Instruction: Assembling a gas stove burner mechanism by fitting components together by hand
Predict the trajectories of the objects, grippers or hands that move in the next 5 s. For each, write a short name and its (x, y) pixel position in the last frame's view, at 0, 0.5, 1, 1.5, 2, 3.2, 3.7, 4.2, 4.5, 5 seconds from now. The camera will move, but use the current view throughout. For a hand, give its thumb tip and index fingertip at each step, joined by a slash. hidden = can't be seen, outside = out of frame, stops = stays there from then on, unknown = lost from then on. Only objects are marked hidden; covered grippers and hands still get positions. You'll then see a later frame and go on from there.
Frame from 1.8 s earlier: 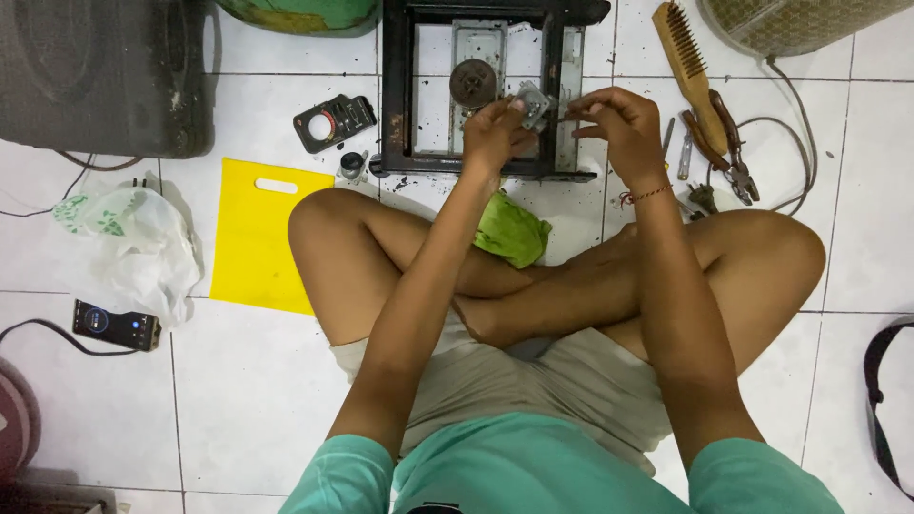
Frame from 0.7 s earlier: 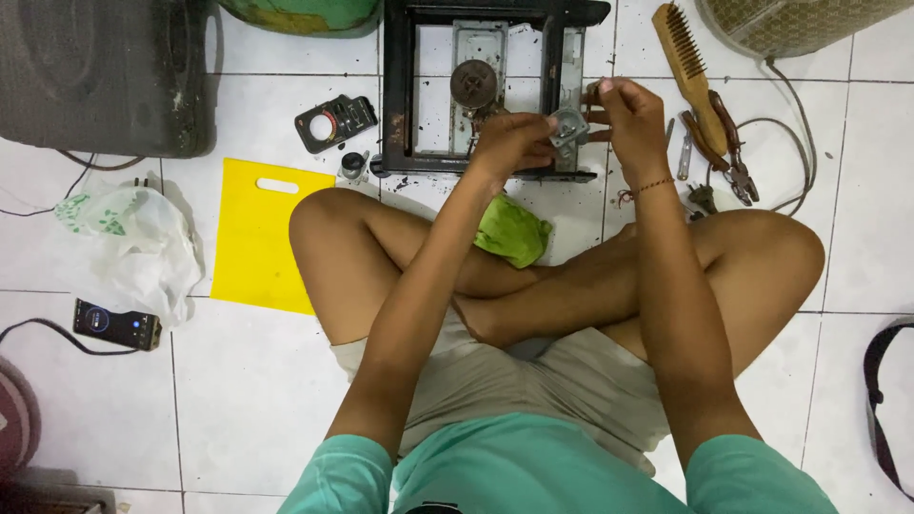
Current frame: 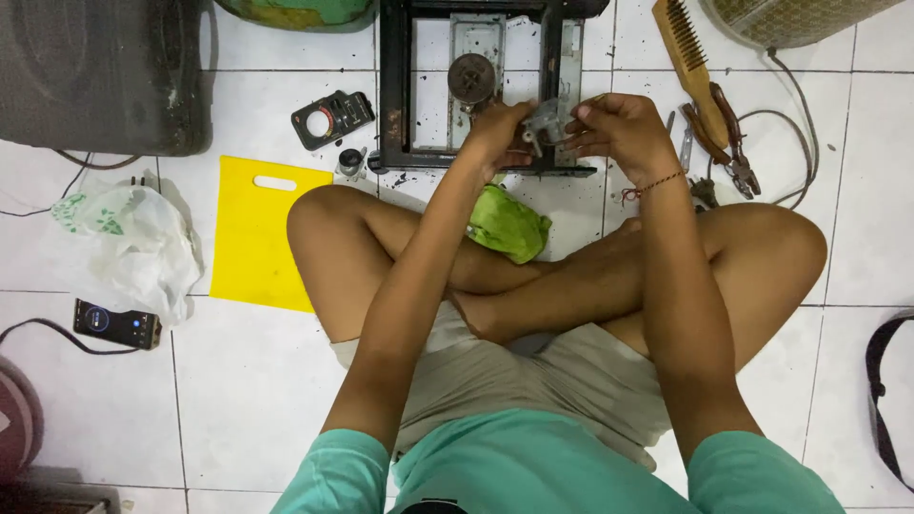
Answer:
small grey metal gas valve: (546, 123) (539, 125) (543, 123) (548, 117) (562, 126) (558, 123) (561, 116) (540, 135) (541, 146) (557, 115)
thin brass pin: (591, 92) (592, 97) (579, 87) (565, 77) (551, 67) hidden hidden hidden hidden hidden
left hand: (534, 103)/(538, 120) (530, 99)/(538, 121) (543, 105)/(539, 121) (541, 125)/(535, 96) (571, 157)/(561, 88) (533, 142)/(534, 156) (538, 134)/(532, 155) (512, 147)/(511, 148) (511, 125)/(528, 131) (557, 149)/(547, 123)
right hand: (583, 113)/(578, 114) (581, 111)/(577, 115) (578, 116)/(574, 114) (594, 92)/(588, 85) (586, 135)/(567, 103) (582, 114)/(574, 114) (588, 103)/(576, 102) (580, 130)/(566, 121) (579, 121)/(560, 120) (579, 120)/(568, 101)

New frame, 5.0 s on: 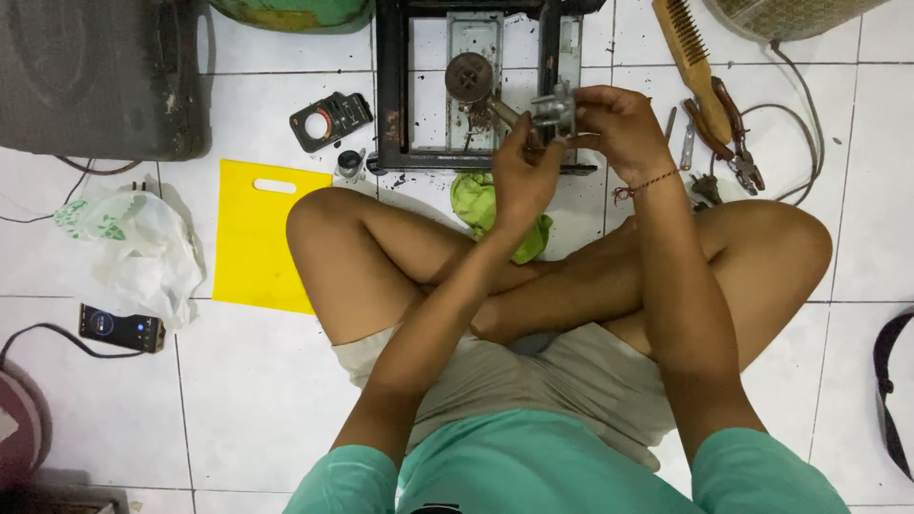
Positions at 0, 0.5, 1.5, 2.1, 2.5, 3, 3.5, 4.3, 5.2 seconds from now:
small grey metal gas valve: (556, 111) (566, 101) (568, 122) (555, 132) (552, 142) (569, 135) (598, 118) (589, 117) (611, 92)
left hand: (556, 146)/(545, 119) (555, 160)/(552, 113) (531, 137)/(529, 116) (526, 115)/(532, 136) (534, 107)/(531, 133) (535, 113)/(538, 115) (511, 164)/(512, 125) (422, 135)/(399, 117) (426, 146)/(389, 107)
right hand: (578, 116)/(566, 96) (571, 130)/(579, 77) (562, 156)/(564, 100) (572, 123)/(566, 114) (554, 134)/(565, 124) (574, 127)/(580, 115) (602, 112)/(608, 108) (588, 108)/(602, 98) (613, 93)/(612, 68)

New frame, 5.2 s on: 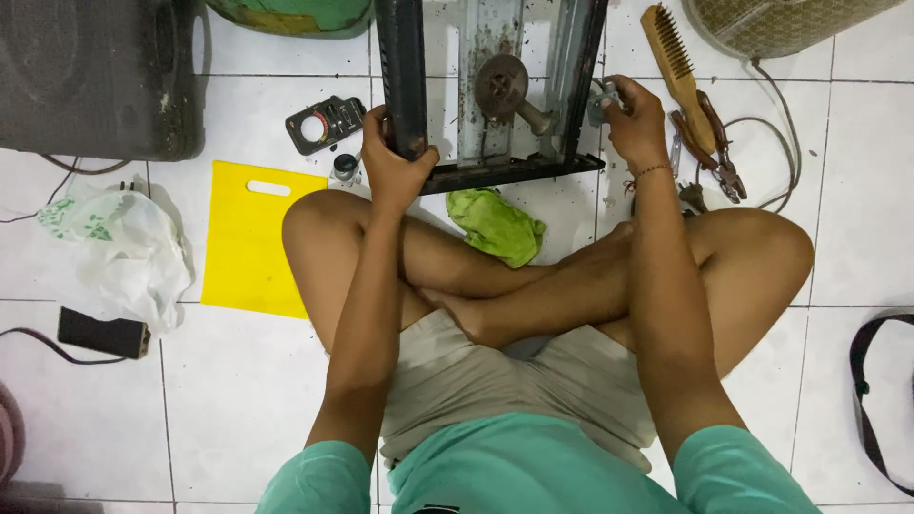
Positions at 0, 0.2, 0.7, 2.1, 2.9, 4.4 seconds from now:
small grey metal gas valve: (606, 103) (605, 103) (600, 119) (600, 128) (598, 124) (586, 126)
left hand: (427, 150)/(392, 111) (431, 152)/(394, 113) (422, 151)/(390, 112) (421, 155)/(391, 108) (422, 157)/(394, 110) (422, 151)/(409, 123)
right hand: (607, 104)/(606, 81) (609, 106)/(608, 80) (605, 122)/(602, 100) (609, 129)/(602, 107) (603, 123)/(596, 110) (582, 126)/(591, 120)

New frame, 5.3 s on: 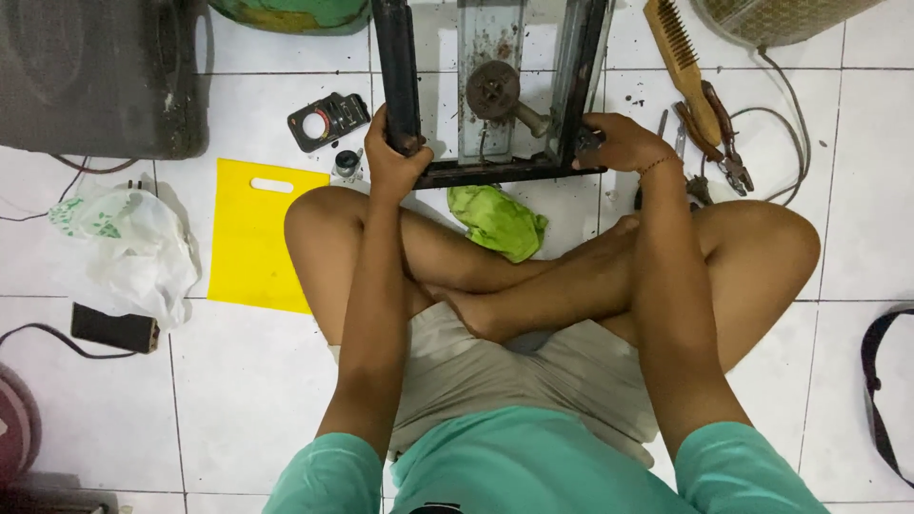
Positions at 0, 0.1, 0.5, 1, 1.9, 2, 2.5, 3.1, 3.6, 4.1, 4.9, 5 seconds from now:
small grey metal gas valve: (588, 138) (587, 139) (582, 130) (585, 117) (589, 109) (589, 109) (589, 109) (589, 109) (589, 109) (589, 111) (596, 122) (595, 124)
left hand: (423, 151)/(404, 108) (421, 149)/(404, 107) (427, 137)/(410, 117) (452, 128)/(433, 96) (532, 171)/(540, 151) (534, 172)/(539, 149) (536, 168)/(544, 149) (541, 168)/(529, 167) (532, 164)/(530, 164) (530, 167)/(530, 157) (534, 164)/(530, 170) (533, 165)/(528, 170)
right hand: (574, 160)/(574, 134) (580, 154)/(580, 129) (583, 142)/(569, 116) (590, 129)/(580, 104) (571, 142)/(571, 140) (571, 144)/(568, 141) (549, 170)/(565, 152) (557, 173)/(575, 153) (576, 157)/(594, 132) (594, 128)/(589, 106) (593, 130)/(602, 130) (590, 131)/(600, 129)

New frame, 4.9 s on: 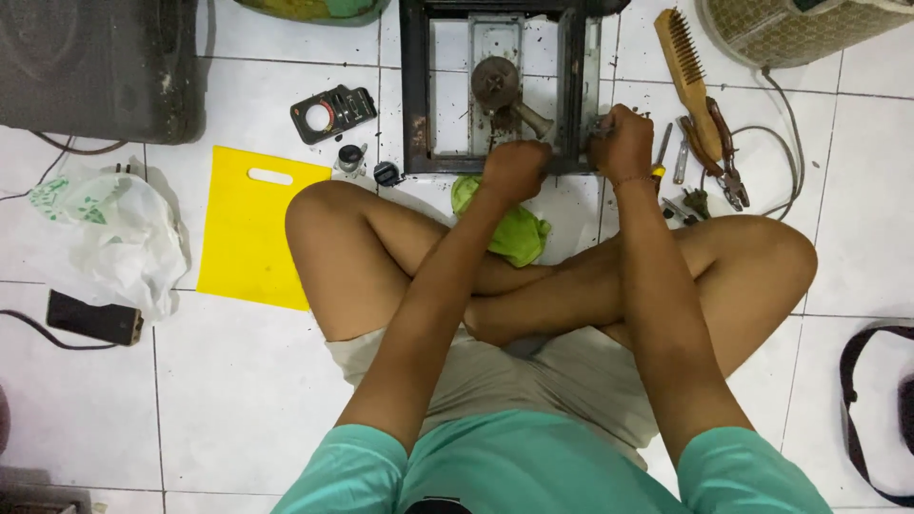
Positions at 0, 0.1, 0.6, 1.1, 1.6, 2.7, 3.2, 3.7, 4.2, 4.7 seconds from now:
left hand: (539, 165)/(535, 171) (538, 166)/(533, 170) (537, 168)/(536, 169) (535, 169)/(541, 152) (537, 183)/(543, 152) (548, 181)/(534, 161) (530, 170)/(530, 168) (534, 169)/(532, 164) (526, 173)/(534, 164) (527, 169)/(525, 173)
right hand: (598, 134)/(607, 134) (595, 134)/(606, 133) (590, 139)/(606, 125) (571, 166)/(590, 145) (556, 177)/(575, 167) (603, 134)/(605, 125) (594, 132)/(612, 129) (605, 117)/(605, 116) (560, 174)/(598, 112) (555, 193)/(593, 110)

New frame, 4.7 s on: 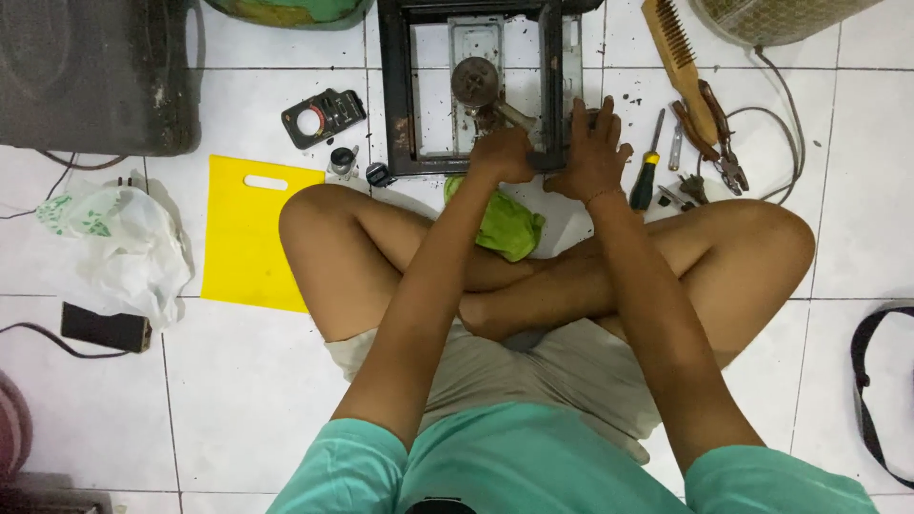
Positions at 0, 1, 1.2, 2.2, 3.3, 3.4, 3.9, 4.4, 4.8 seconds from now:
small grey metal gas valve: (583, 124) (581, 128) (578, 130) (578, 117) (577, 123) (576, 123) (572, 130) (570, 139) (568, 143)
left hand: (519, 163)/(517, 168) (536, 172)/(538, 143) (533, 175)/(533, 148) (537, 172)/(537, 139) (523, 119)/(520, 126) (519, 117)/(518, 126) (516, 135)/(517, 129) (511, 146)/(518, 126) (509, 144)/(523, 120)
right hand: (548, 186)/(583, 101) (587, 107)/(607, 102) (590, 114)/(606, 107) (566, 123)/(585, 108) (587, 123)/(579, 109) (587, 123)/(579, 109) (579, 133)/(575, 121) (587, 143)/(562, 127) (582, 147)/(564, 131)

